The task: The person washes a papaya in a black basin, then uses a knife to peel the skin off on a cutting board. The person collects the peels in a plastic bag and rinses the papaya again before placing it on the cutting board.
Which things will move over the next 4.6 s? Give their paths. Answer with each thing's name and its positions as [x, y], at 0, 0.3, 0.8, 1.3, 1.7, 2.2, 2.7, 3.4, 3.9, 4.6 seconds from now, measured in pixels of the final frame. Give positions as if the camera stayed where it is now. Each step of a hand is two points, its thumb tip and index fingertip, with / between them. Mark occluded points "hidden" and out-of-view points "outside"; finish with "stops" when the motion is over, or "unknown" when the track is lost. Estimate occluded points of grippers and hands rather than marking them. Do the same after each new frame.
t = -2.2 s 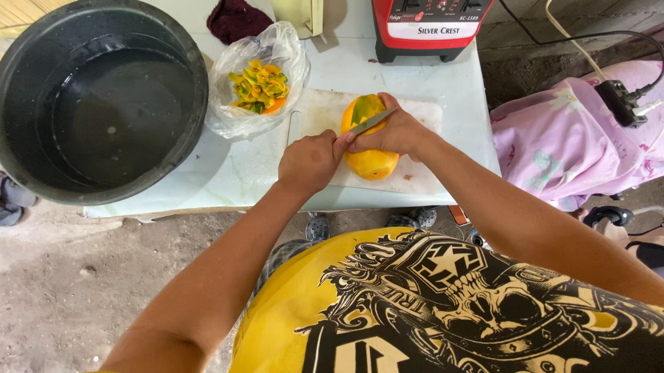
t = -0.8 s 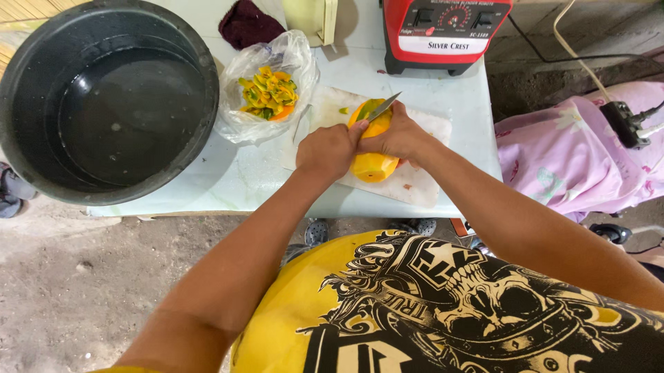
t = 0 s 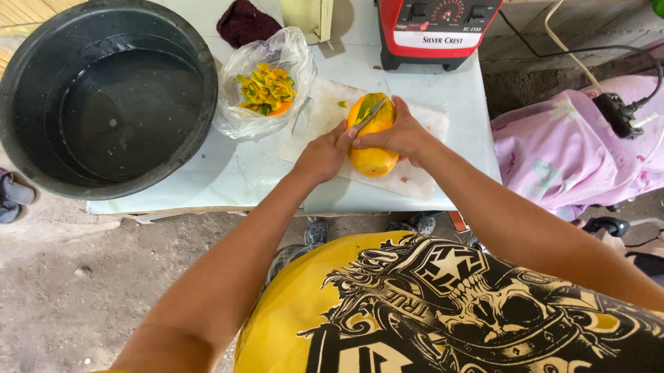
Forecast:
papaya: [372, 136] [391, 145] [389, 142] [383, 144] stops
knife with wooden handle: [362, 123] [379, 131] [387, 123] [374, 100] [379, 131] [379, 123] [381, 102] [379, 127] [388, 108] [380, 114]
left hand: [358, 123]/[350, 111] [363, 139]/[365, 154] [374, 132]/[369, 115] [367, 101]/[356, 116] [363, 138]/[358, 127] [364, 131]/[363, 122] [379, 102]/[356, 116] [366, 135]/[363, 137] [376, 116]/[364, 128] [365, 121]/[354, 147]
right hand: [357, 144]/[395, 99] [374, 157]/[405, 107] [373, 146]/[404, 107] [369, 160]/[396, 105] [370, 159]/[399, 110] [368, 158]/[399, 112] [370, 161]/[401, 109] [368, 155]/[407, 114] [368, 150]/[413, 113] [364, 155]/[405, 114]

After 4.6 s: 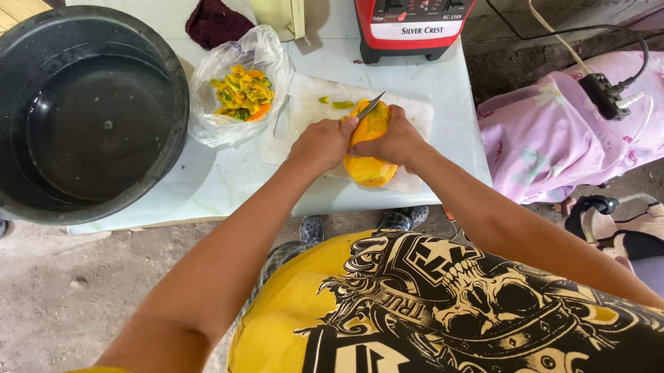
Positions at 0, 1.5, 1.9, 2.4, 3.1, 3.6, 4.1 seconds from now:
papaya: [370, 144] [394, 142] [397, 143] [395, 141] [391, 133] stops
knife with wooden handle: [364, 112] [344, 117] [351, 121] [328, 124] stops
left hand: [351, 119]/[342, 145] [339, 124]/[332, 116] [343, 126]/[346, 114] [336, 118]/[336, 121] [318, 98]/[317, 89] [316, 95]/[315, 93] [317, 108]/[318, 83]
right hand: [351, 154]/[393, 109] [375, 126]/[400, 97] [380, 125]/[404, 98] [381, 123]/[405, 96] [379, 116]/[403, 92] stops

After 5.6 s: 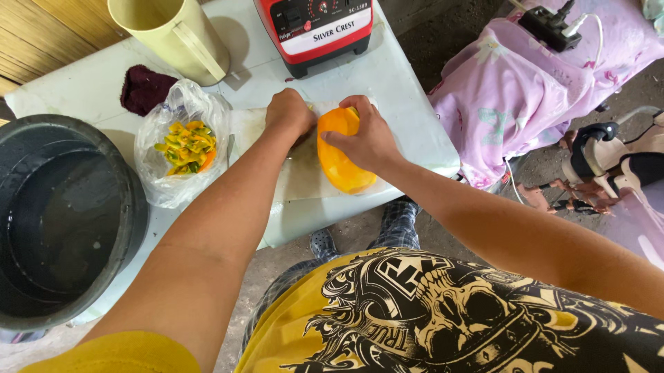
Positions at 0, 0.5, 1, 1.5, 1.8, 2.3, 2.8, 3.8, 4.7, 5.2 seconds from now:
papaya: [344, 151] [336, 154] [334, 160] [329, 163] [328, 165] [341, 146] [341, 149] [332, 149] [328, 154] [327, 158]
knife with wooden handle: [298, 146] [298, 146] [298, 146] [297, 146] [281, 141] [313, 131] [316, 136] [329, 138] [320, 123] [307, 152]
left hand: [312, 118]/[297, 110] [240, 113]/[235, 116] [172, 147]/[167, 148] [287, 166]/[277, 163] [292, 155]/[287, 162] [313, 147]/[323, 160] [312, 147]/[319, 154] [316, 155]/[297, 172] [304, 140]/[305, 169] [294, 173]/[280, 188]
right hand: [328, 136]/[346, 107] [314, 143]/[334, 107] [313, 152]/[331, 108] [314, 179]/[350, 128] [313, 184]/[345, 124] [323, 164]/[361, 107] [332, 164]/[347, 108] [314, 168]/[338, 105] [310, 170]/[339, 104] [308, 165]/[320, 118]

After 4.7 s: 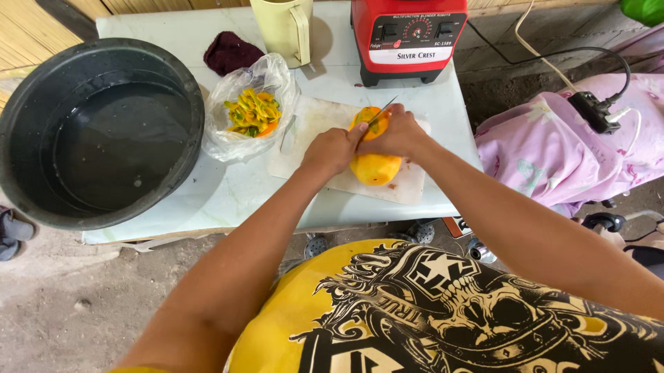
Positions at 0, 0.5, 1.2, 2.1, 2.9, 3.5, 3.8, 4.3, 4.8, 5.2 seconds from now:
knife with wooden handle: [375, 119] [353, 140] [360, 108] [369, 148] [372, 115] [373, 132] [377, 127] [346, 130] [331, 137] [331, 137]
left hand: [362, 125]/[349, 154] [345, 150]/[325, 162] [347, 111]/[335, 133] [358, 157]/[344, 176] [361, 121]/[346, 140] [363, 137]/[342, 154] [369, 135]/[347, 154] [341, 135]/[329, 161] [330, 116]/[316, 113] [328, 88]/[321, 85]
right hand: [357, 154]/[396, 108] [360, 146]/[378, 114] [356, 154]/[374, 114] [364, 163]/[400, 110] [365, 158]/[394, 120] [365, 156]/[389, 119] [364, 155]/[389, 123] [363, 163]/[390, 114] [369, 159]/[391, 112] [371, 158]/[389, 111]

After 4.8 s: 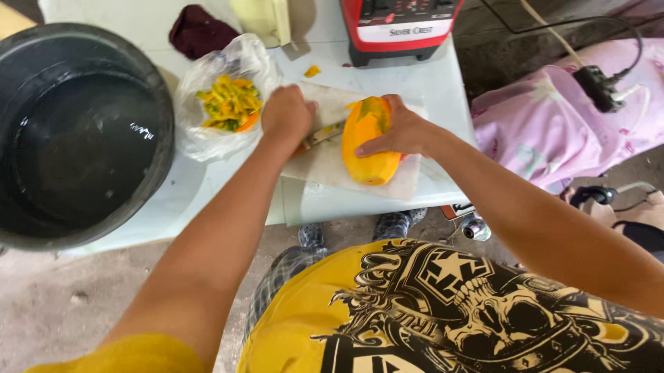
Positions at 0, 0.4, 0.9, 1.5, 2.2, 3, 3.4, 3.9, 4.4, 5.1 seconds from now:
knife with wooden handle: [316, 139] [316, 139] [316, 139] [316, 139] [316, 139] [323, 134] [308, 130] [277, 132] [348, 121] [364, 118]
small orange peel piece: [311, 72] hidden hidden hidden [242, 92] hidden hidden hidden hidden hidden
left hand: [316, 105]/[300, 102] [312, 72]/[304, 68] [312, 67]/[304, 68] [349, 107]/[343, 105] [247, 107]/[245, 104] [307, 147]/[300, 139] [306, 148]/[300, 136] [286, 144]/[275, 137] [338, 127]/[324, 143] [352, 124]/[330, 134]
right hand: [360, 156]/[383, 100] [363, 155]/[381, 99] [366, 157]/[384, 101] [366, 157]/[387, 100] [365, 157]/[387, 104] [368, 146]/[386, 93] [362, 154]/[379, 99] [358, 151]/[368, 99] [353, 142]/[377, 109] [351, 142]/[371, 105]

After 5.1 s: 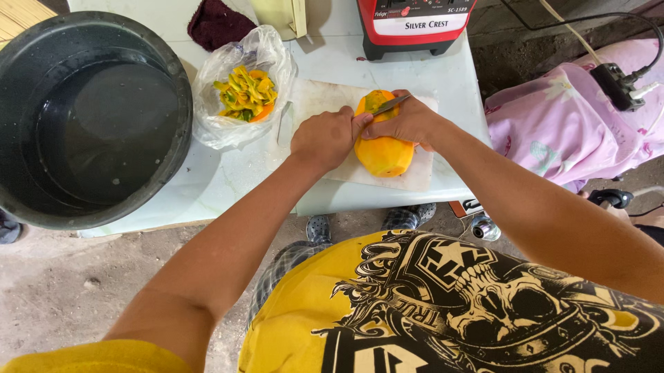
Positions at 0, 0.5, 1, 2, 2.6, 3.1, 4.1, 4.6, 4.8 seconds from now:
papaya: [384, 135] [384, 136] [382, 136] [400, 132] [400, 129] [400, 129] [400, 129] [395, 134] [398, 134]
knife with wooden handle: [382, 109] [382, 93] [350, 114] [359, 120] [359, 120] [359, 120] [359, 120] [349, 125] [351, 103]
left hand: [368, 116]/[345, 127] [373, 99]/[353, 119] [343, 114]/[334, 147] [348, 110]/[341, 105] [365, 95]/[357, 82] [357, 104]/[351, 96] [241, 105]/[240, 101] [337, 138]/[328, 129] [345, 118]/[331, 120]
right hand: [366, 135]/[385, 100] [364, 137]/[387, 102] [367, 138]/[392, 99] [397, 131]/[423, 90] [398, 121]/[422, 86] [402, 116]/[426, 86] [291, 157]/[288, 124] [388, 126]/[421, 90] [385, 128]/[420, 98]

